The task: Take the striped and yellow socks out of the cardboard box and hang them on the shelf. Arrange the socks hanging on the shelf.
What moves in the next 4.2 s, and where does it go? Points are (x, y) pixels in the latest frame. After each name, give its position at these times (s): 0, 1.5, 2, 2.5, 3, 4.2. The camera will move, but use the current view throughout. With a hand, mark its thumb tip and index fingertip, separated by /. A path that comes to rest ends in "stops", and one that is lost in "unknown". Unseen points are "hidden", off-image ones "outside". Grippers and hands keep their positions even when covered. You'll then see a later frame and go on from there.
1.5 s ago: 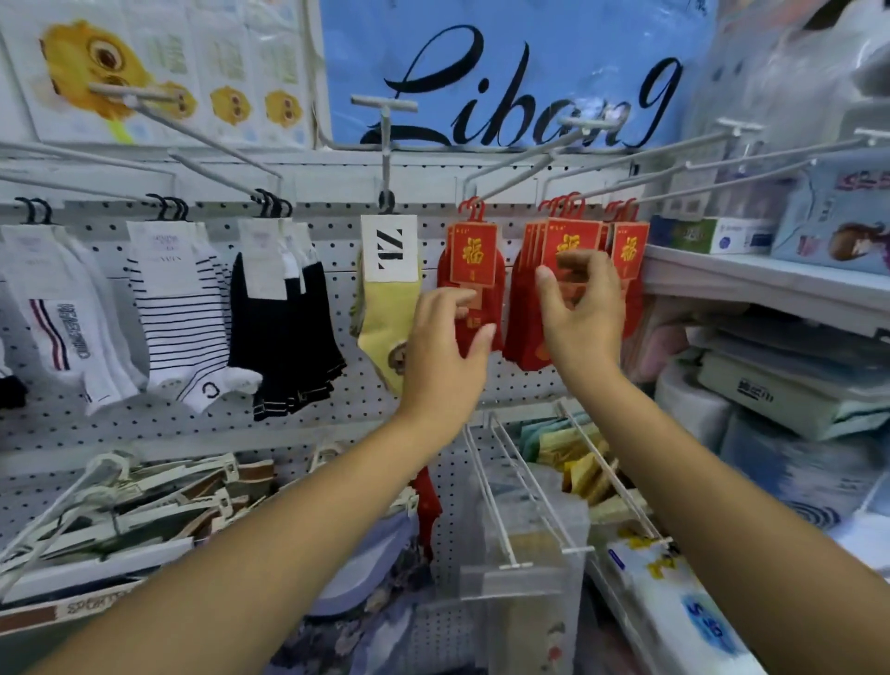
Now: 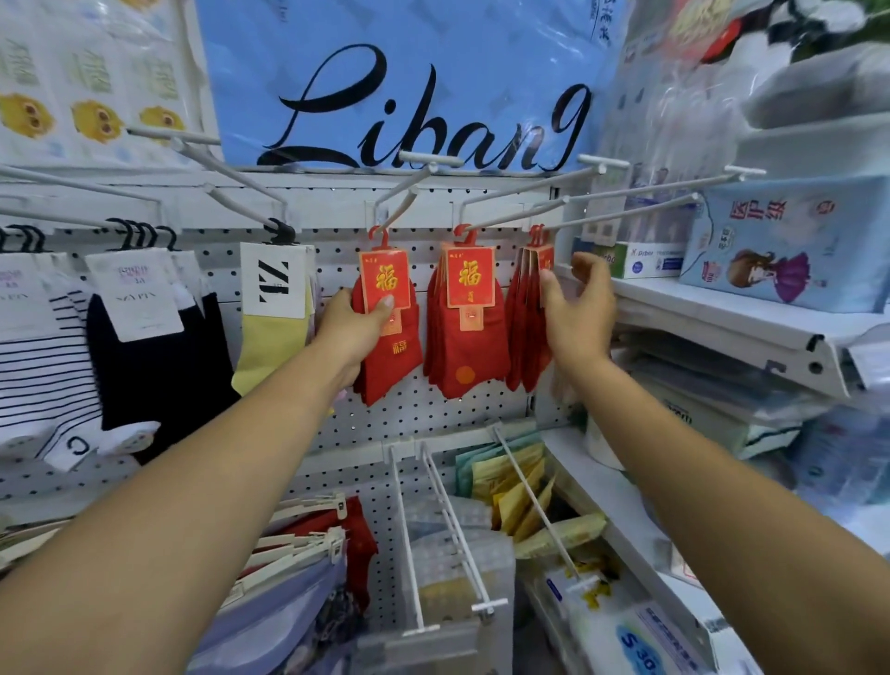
left hand: (388, 294)/(383, 291) outside outside outside outside outside
right hand: (545, 272)/(566, 258) outside (11, 359)/(28, 289) outside outside outside

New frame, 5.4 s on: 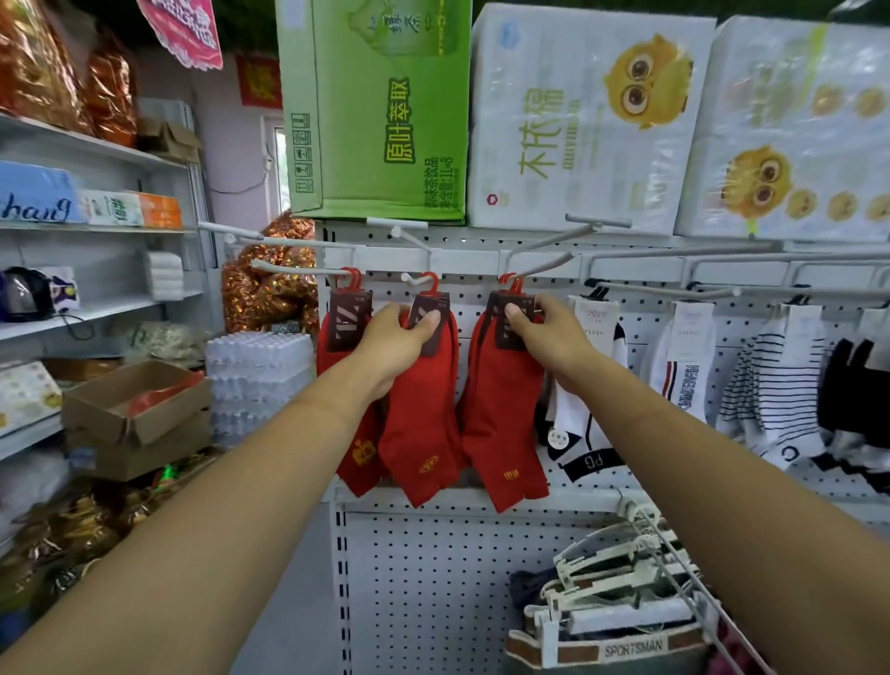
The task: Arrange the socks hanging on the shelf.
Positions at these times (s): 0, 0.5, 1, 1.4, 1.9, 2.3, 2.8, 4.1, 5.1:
red socks with brown tag and gold diamond emblem: (421, 401) (427, 402) (419, 402) (421, 405) (413, 410) (408, 409) (419, 412) (415, 393) (335, 414)
red socks with brown tag and gold ornament emblem: (342, 365) (342, 365) (342, 365) (342, 365) (342, 365) (342, 365) (342, 365) (342, 365) (346, 399)
left hand: (435, 310)/(425, 311) (448, 353)/(421, 335) (434, 429)/(405, 409) (438, 445)/(437, 441) (421, 439)/(436, 450) (381, 432)/(399, 455) (389, 441)/(417, 463) (411, 469)/(381, 483) (343, 322)/(336, 331)
right hand: (510, 304)/(512, 308) (488, 362)/(507, 332) (496, 458)/(504, 440) (497, 468)/(495, 451) (516, 468)/(519, 463) (432, 480)/(435, 482) (449, 477)/(447, 476) (487, 447)/(502, 441) (347, 322)/(376, 306)

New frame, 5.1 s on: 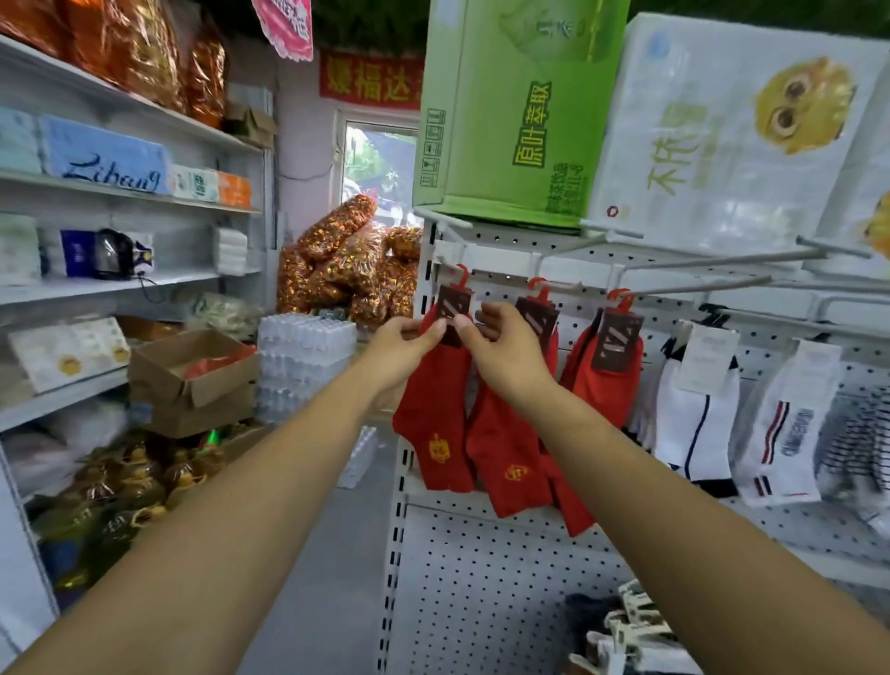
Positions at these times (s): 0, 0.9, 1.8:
red socks with brown tag and gold diamond emblem: (509, 425) (509, 425) (511, 402)
left hand: (446, 318)/(432, 326) (419, 439)/(420, 427) (417, 461)/(418, 454)
right hand: (456, 319)/(479, 307) (501, 405)/(531, 393) (500, 430)/(523, 427)

